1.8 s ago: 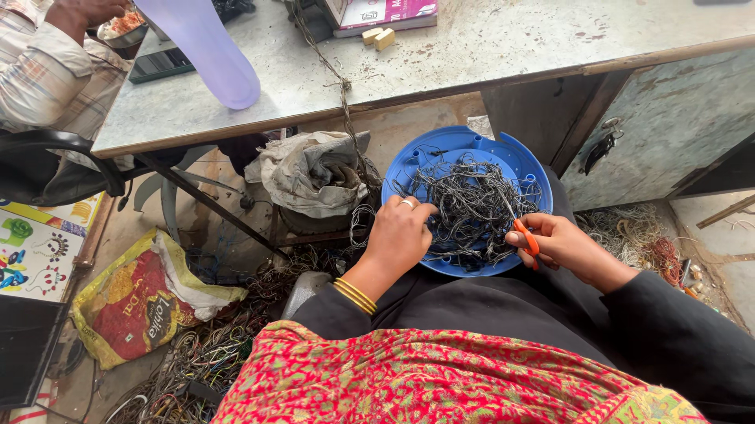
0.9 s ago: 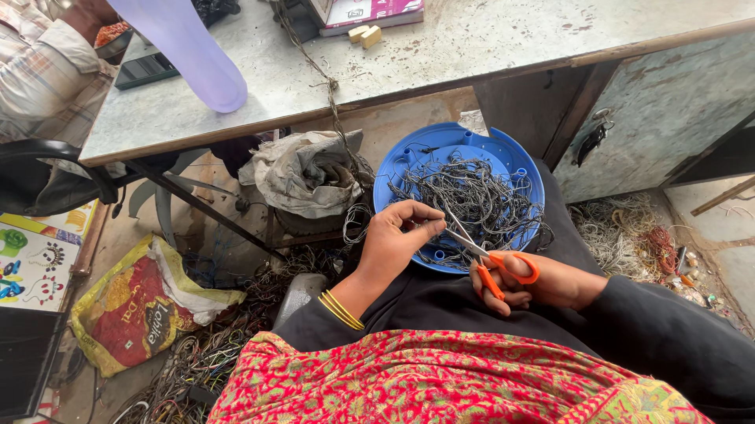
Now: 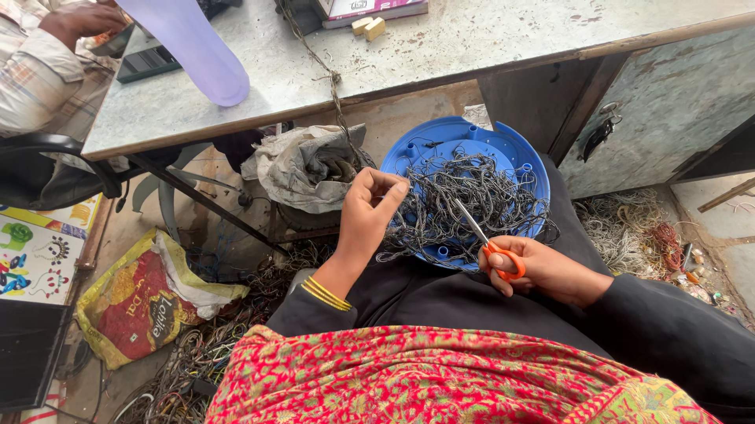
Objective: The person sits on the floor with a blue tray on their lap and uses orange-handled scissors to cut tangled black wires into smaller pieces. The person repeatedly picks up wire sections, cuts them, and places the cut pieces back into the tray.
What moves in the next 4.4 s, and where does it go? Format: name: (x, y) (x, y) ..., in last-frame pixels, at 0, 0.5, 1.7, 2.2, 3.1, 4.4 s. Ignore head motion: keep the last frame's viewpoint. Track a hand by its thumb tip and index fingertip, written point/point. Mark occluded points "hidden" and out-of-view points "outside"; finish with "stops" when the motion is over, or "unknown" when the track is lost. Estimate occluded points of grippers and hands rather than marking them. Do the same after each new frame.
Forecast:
orange-handled scissors: (490, 246) (514, 230) (519, 209) (511, 248) (528, 257) (507, 269)
tangle of black wires: (462, 203) (462, 203) (460, 203) (459, 208) (475, 212) (491, 212)
left hand: (403, 182)/(401, 184) (425, 193)/(422, 185) (388, 209)/(407, 179) (411, 205)/(408, 170) (455, 226)/(451, 173) (457, 211)/(449, 210)
right hand: (492, 253)/(485, 268) (518, 238)/(502, 250) (519, 208)/(507, 229) (518, 266)/(496, 262) (534, 279)/(524, 276) (520, 288)/(502, 299)

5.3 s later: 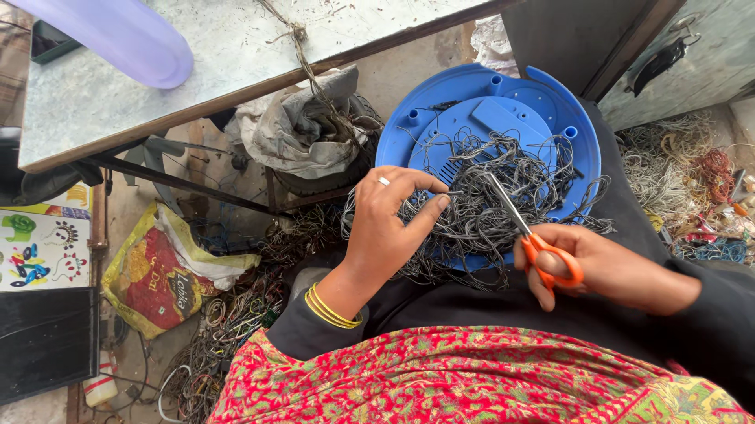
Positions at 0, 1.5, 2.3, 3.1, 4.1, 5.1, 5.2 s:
orange-handled scissors: (531, 239) (525, 253) (556, 228) (511, 263) (509, 271) (515, 253) (517, 252)
tangle of black wires: (490, 210) (499, 198) (490, 205) (504, 210) (514, 211) (572, 203) (575, 201)
left hand: (445, 200)/(440, 193) (458, 215)/(449, 208) (442, 209)/(452, 196) (456, 211)/(448, 208) (434, 187)/(434, 179) (472, 225)/(474, 213) (471, 224)/(474, 212)
right hand: (538, 261)/(520, 270) (520, 274)/(526, 283) (581, 243)/(539, 263) (507, 285)/(513, 292) (521, 297)/(506, 299) (540, 249)/(498, 292) (543, 245)/(498, 292)

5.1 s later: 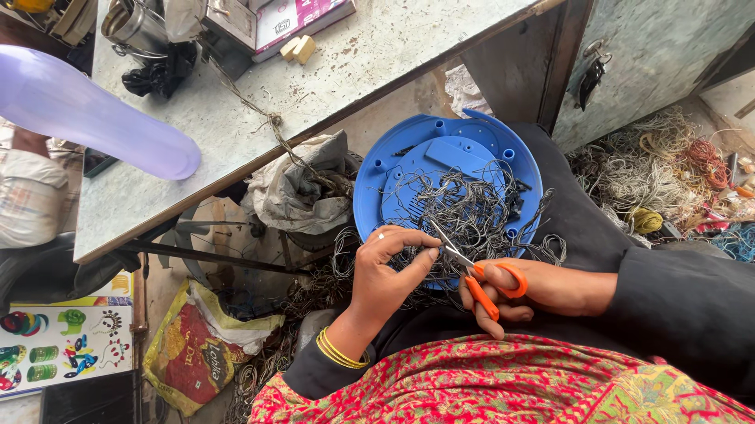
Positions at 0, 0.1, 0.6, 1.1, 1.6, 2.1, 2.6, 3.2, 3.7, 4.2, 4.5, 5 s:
orange-handled scissors: (475, 271) (476, 269) (479, 260) (508, 255) (500, 248) (483, 262) (483, 265) (481, 265) (481, 267) (484, 264) (482, 272) (486, 263)
tangle of black wires: (460, 224) (461, 222) (436, 238) (436, 238) (436, 238) (435, 243) (440, 241) (430, 241) (441, 242) (438, 246) (441, 243) (436, 250)
left hand: (432, 252)/(432, 241) (431, 251)/(431, 241) (414, 238)/(413, 232) (361, 206)/(363, 191) (406, 223)/(421, 205) (404, 198)/(415, 177) (406, 205)/(416, 210) (397, 200)/(398, 192) (425, 215)/(425, 207) (414, 227)/(417, 217) (407, 234)/(422, 219) (405, 216)/(420, 205)
right hand: (490, 264)/(472, 308) (491, 259)/(471, 308) (487, 260)/(477, 292) (547, 259)/(495, 301) (499, 273)/(490, 279) (481, 280)/(483, 291) (481, 280)/(482, 293) (480, 280)/(477, 292) (487, 285)/(475, 296) (484, 282)/(476, 292) (487, 291)/(475, 299) (498, 282)/(474, 291)

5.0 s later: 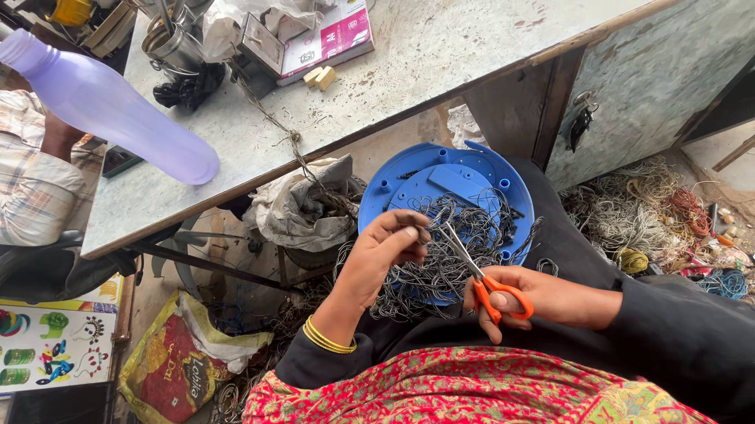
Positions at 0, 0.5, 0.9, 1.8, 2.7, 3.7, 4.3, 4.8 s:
orange-handled scissors: (484, 279) (496, 274) (481, 288) (483, 277) (501, 252) (474, 288) (483, 280) (488, 282)
tangle of black wires: (439, 261) (439, 256) (439, 256) (449, 237) (430, 257) (439, 251) (443, 252) (448, 248)
left hand: (411, 231)/(424, 222) (411, 227)/(413, 210) (426, 236)/(428, 226) (450, 254)/(453, 244) (371, 207)/(372, 189) (405, 238)/(409, 236) (424, 236)/(429, 228) (429, 238)/(430, 231)
right hand: (495, 296)/(471, 306) (521, 290)/(479, 306) (497, 299)/(471, 318) (500, 283)/(476, 309) (505, 261)/(492, 279) (471, 300)/(470, 314) (508, 285)/(479, 315) (523, 288)/(484, 323)

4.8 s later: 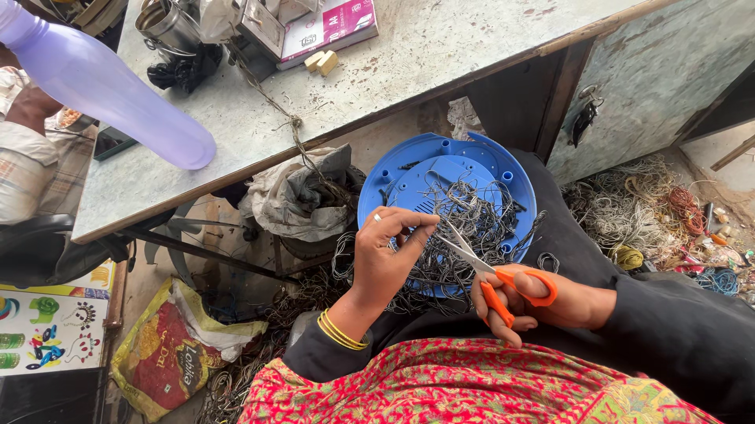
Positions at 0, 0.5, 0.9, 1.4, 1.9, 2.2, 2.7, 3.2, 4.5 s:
orange-handled scissors: (491, 273) (492, 270) (488, 255) (494, 250) (519, 220) (537, 210) (540, 204) (541, 203) (532, 205)
tangle of black wires: (451, 238) (464, 236) (433, 246) (433, 246) (445, 243) (437, 211) (443, 232) (437, 219) (432, 242)
left hand: (431, 227)/(434, 221) (450, 246)/(454, 238) (416, 217)/(418, 212) (372, 193)/(373, 179) (431, 238)/(425, 217) (391, 201)/(391, 178) (415, 224)/(405, 185) (411, 219)/(405, 205) (400, 208)/(379, 172)
right hand: (527, 279)/(485, 314) (522, 268)/(477, 307) (498, 263)/(484, 287) (504, 260)/(487, 279) (533, 224)/(504, 245) (553, 212)/(518, 231) (544, 206)/(521, 224) (546, 205)/(521, 220) (535, 206)/(513, 224)

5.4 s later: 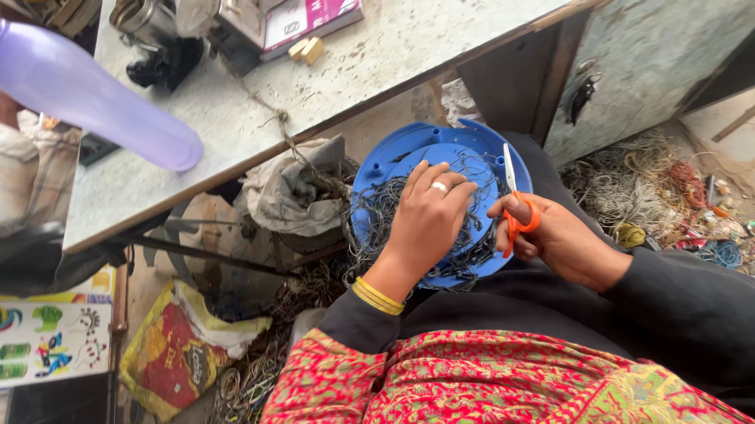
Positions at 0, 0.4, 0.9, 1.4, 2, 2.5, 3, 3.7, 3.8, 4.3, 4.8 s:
orange-handled scissors: (513, 198) (518, 200) (479, 253) (480, 244) (479, 234) (484, 226) (508, 240) (503, 273) (507, 274) (507, 252) (491, 264)
tangle of black wires: (425, 224) (444, 225) (435, 230) (431, 235) (422, 228) (414, 235) (432, 242) (442, 237) stops
left hand: (464, 201)/(471, 186) (473, 191)/(474, 183) (422, 201)/(427, 194) (432, 213)/(437, 204) (443, 216)/(447, 206) (356, 177)/(357, 167) (415, 212)/(418, 203) (440, 249)/(446, 241) (447, 256)/(449, 245) (438, 227)/(431, 222) (433, 233)/(438, 227)
right hand: (511, 198)/(494, 218) (516, 204)/(493, 221) (482, 263)/(469, 285) (494, 245)/(467, 278) (483, 227)/(468, 264) (490, 236)/(475, 251) (514, 259)/(497, 228) (527, 282)/(498, 255) (532, 283)/(503, 258) (505, 295)/(501, 259) (492, 299)/(500, 276)

